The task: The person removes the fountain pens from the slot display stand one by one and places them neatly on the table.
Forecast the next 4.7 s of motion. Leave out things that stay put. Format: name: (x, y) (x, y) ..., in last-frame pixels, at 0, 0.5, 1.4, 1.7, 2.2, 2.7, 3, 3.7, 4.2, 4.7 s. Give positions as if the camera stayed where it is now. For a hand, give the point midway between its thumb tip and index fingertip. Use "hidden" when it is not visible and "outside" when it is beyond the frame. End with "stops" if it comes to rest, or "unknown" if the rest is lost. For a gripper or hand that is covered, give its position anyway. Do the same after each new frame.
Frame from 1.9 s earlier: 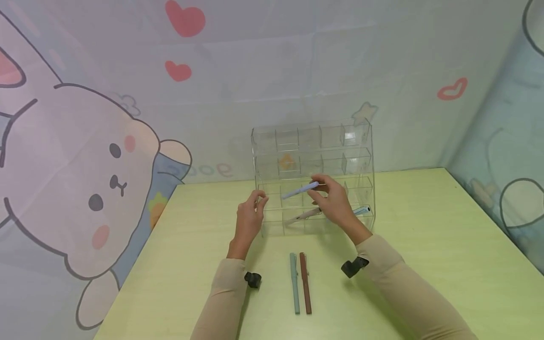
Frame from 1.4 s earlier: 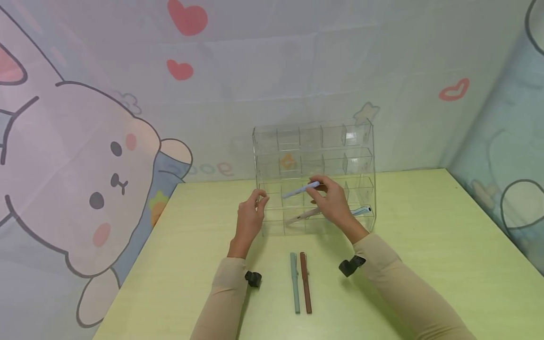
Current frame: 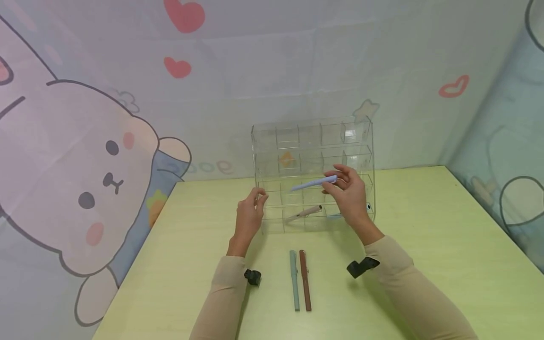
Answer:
lavender fountain pen: (314, 183) (322, 183) (340, 189) (343, 192) (348, 200) (344, 206) (338, 213) (336, 226) (336, 236) (333, 243)
right hand: (323, 174) (332, 173) (343, 173) (346, 175) (351, 181) (345, 186) (338, 192) (331, 200) (328, 210) (325, 217)

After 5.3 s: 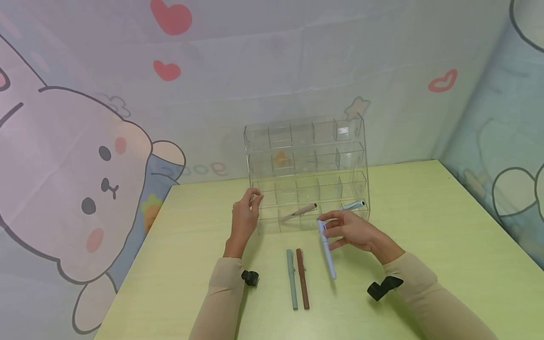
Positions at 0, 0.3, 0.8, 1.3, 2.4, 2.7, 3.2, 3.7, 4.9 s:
lavender fountain pen: (327, 249) (325, 253) (323, 262) (319, 272) (315, 277) stops
right hand: (316, 222) (315, 226) (312, 234) (308, 243) (307, 250) (306, 251) (308, 252) (305, 251) (307, 246)

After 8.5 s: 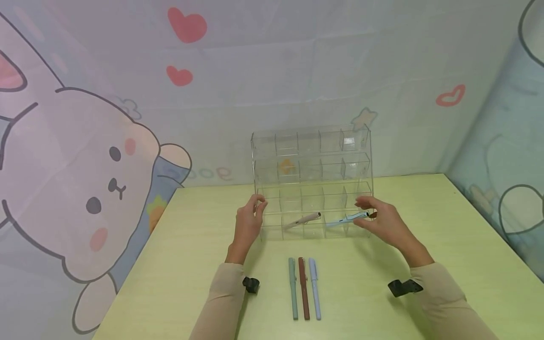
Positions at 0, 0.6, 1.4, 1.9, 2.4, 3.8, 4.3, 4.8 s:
light blue fountain pen: (348, 219) (348, 219) (349, 220) (352, 214) (355, 204) (376, 202) (376, 201) (370, 198)
right hand: (348, 208) (348, 208) (347, 209) (352, 201) (357, 192) (372, 185) stops

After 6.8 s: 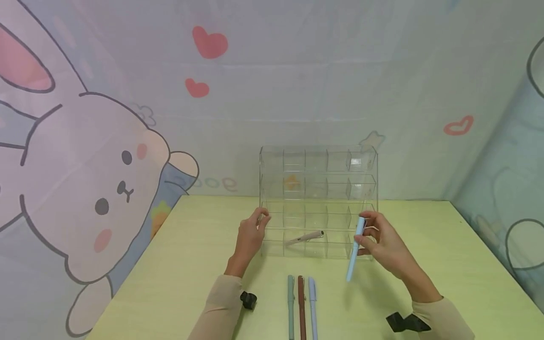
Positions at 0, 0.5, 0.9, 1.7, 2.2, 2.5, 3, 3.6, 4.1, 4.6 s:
light blue fountain pen: (355, 248) (351, 255) (347, 260) (335, 281) (330, 291) (328, 297) (325, 304) (329, 309) stops
right hand: (350, 223) (345, 229) (341, 231) (327, 249) (323, 260) (321, 266) (317, 273) stops

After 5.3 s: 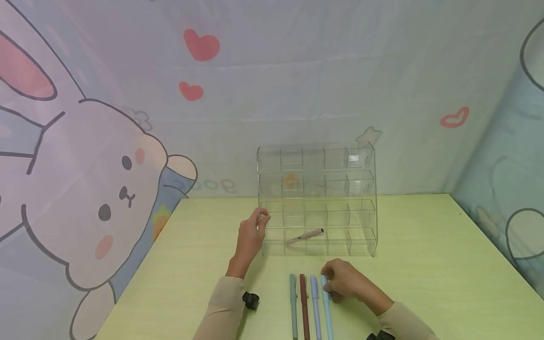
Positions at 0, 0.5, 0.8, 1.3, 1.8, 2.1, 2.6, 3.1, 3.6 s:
right hand: (319, 275) (322, 268) (326, 258) (331, 242) (329, 227) (327, 226) (323, 225) (316, 225) (308, 229)

